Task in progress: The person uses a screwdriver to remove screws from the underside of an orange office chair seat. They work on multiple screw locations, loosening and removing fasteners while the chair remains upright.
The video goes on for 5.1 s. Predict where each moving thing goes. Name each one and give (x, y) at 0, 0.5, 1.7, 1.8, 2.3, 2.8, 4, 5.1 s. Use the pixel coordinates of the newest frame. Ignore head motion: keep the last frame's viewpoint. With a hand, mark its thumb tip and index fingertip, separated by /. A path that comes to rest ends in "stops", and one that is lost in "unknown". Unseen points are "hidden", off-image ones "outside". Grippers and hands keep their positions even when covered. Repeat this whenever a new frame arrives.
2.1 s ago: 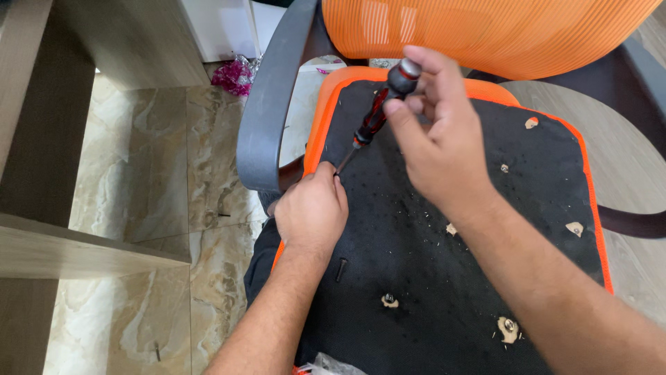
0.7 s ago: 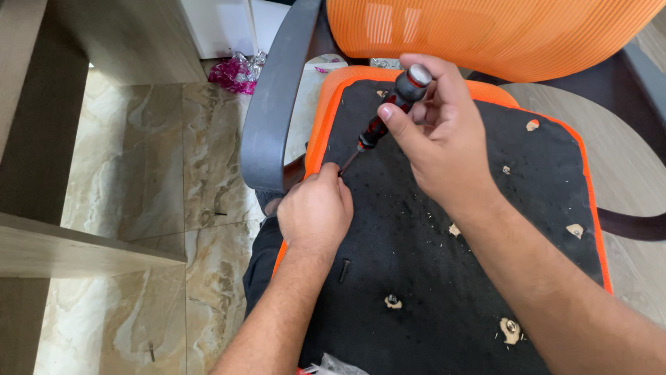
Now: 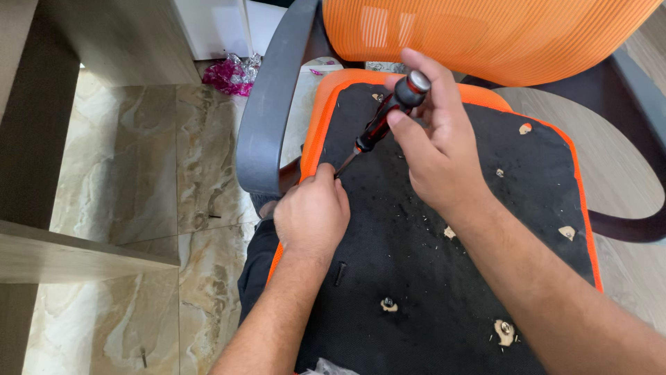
right hand: (396, 120)/(409, 62) (389, 115)/(406, 76) (397, 126)/(395, 91) (373, 121)/(384, 89) (383, 112)/(387, 78) (385, 106)/(404, 68) (390, 100)/(410, 69) (402, 105)/(401, 74)

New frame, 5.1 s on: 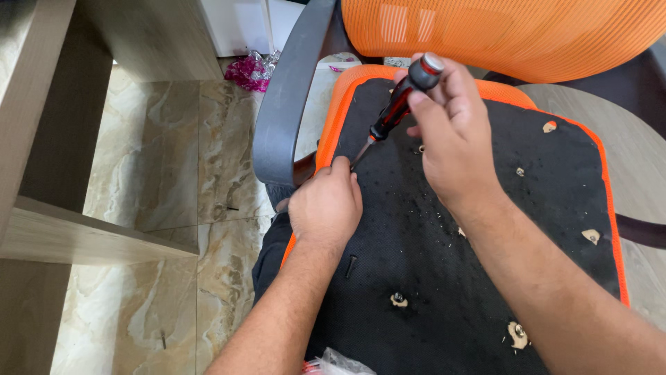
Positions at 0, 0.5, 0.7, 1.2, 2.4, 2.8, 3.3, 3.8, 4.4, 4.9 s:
black and red screwdriver: (394, 112) (400, 114) (401, 114) (401, 113) (410, 115) (409, 111) (408, 111) (409, 113) (406, 112) (413, 118)
right hand: (421, 102)/(421, 70) (407, 96)/(421, 59) (431, 96)/(435, 75) (434, 93)/(430, 75) (439, 104)/(448, 63) (445, 97)/(441, 64) (435, 93)/(430, 71) (411, 108)/(434, 67) (423, 107)/(449, 63) (440, 108)/(457, 77)

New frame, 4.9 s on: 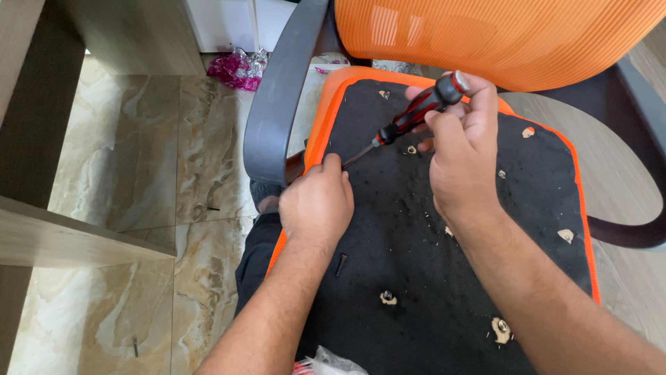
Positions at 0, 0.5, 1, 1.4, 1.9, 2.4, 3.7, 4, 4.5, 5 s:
left hand: (346, 176)/(333, 175) (346, 175)/(334, 174) (346, 175)/(334, 176) (346, 175)/(334, 173) (346, 175)/(334, 175) (346, 176)/(334, 173) (348, 170)/(339, 167) (347, 172)/(339, 162) (349, 173)/(336, 166) (334, 185)/(330, 165)
right hand: (433, 111)/(448, 82) (420, 110)/(439, 70) (424, 110)/(441, 78) (421, 108)/(431, 82) (420, 109)/(436, 79) (417, 112)/(437, 86) (414, 108)/(433, 84) (416, 118)/(443, 80) (421, 105)/(420, 96) (426, 105)/(428, 106)

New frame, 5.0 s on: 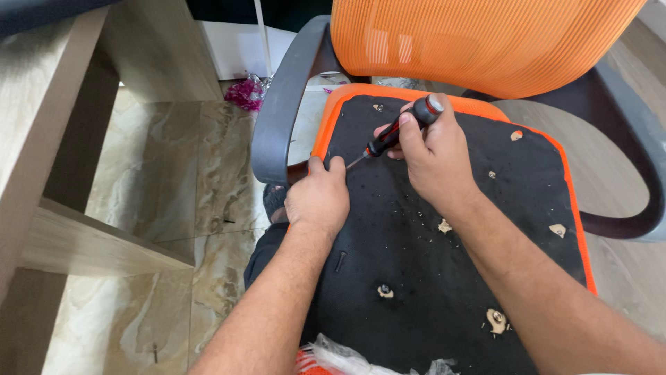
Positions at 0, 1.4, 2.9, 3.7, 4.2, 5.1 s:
black and red screwdriver: (392, 133) (387, 166) (382, 142) (387, 143) (397, 145) (402, 156)
orange seat cushion with black underside: (435, 226) (443, 258) (439, 237) stops
small dark screw: hidden (336, 211) (339, 199) (342, 197) stops
left hand: (333, 189)/(329, 171) (345, 214)/(336, 207) (345, 206)/(342, 195) (342, 199)/(347, 190) (350, 199)/(345, 191) (354, 199)/(342, 199)
right hand: (406, 113)/(409, 113) (398, 153)/(419, 126) (404, 124)/(420, 114) (406, 130)/(422, 103) (387, 141)/(396, 122) (382, 158)/(403, 149)

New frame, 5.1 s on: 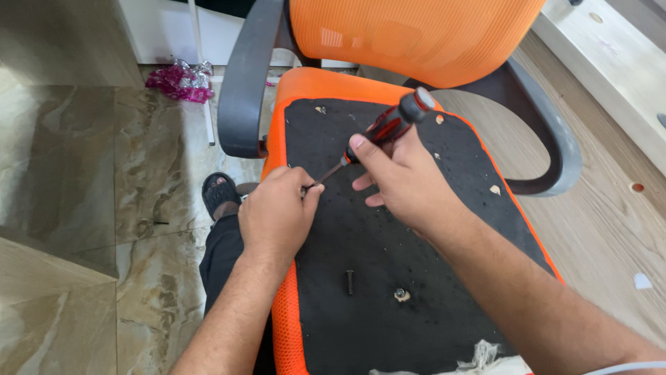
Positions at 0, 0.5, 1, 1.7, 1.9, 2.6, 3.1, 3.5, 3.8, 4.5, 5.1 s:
right hand: (356, 140)/(371, 134) (369, 152)/(376, 144) (370, 150)/(379, 130) (373, 142)/(389, 115) (369, 135)/(397, 108) (372, 132)/(376, 111) (369, 134)/(376, 109) (373, 139)/(377, 111) (371, 143)/(374, 119) (380, 135)/(383, 98) (376, 126)/(385, 110)

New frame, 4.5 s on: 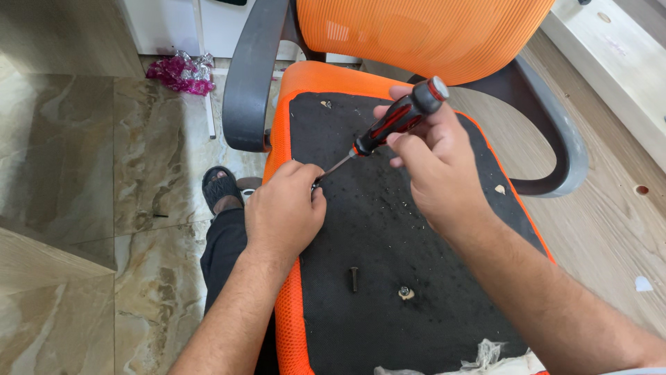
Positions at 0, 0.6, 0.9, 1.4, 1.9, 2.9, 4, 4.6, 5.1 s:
right hand: (392, 134)/(396, 96) (389, 124)/(397, 108) (410, 136)/(406, 108) (411, 127)/(411, 93) (424, 127)/(422, 93) (394, 131)/(396, 108) (392, 146)/(401, 108) (386, 147)/(396, 107) (395, 146)/(405, 108)

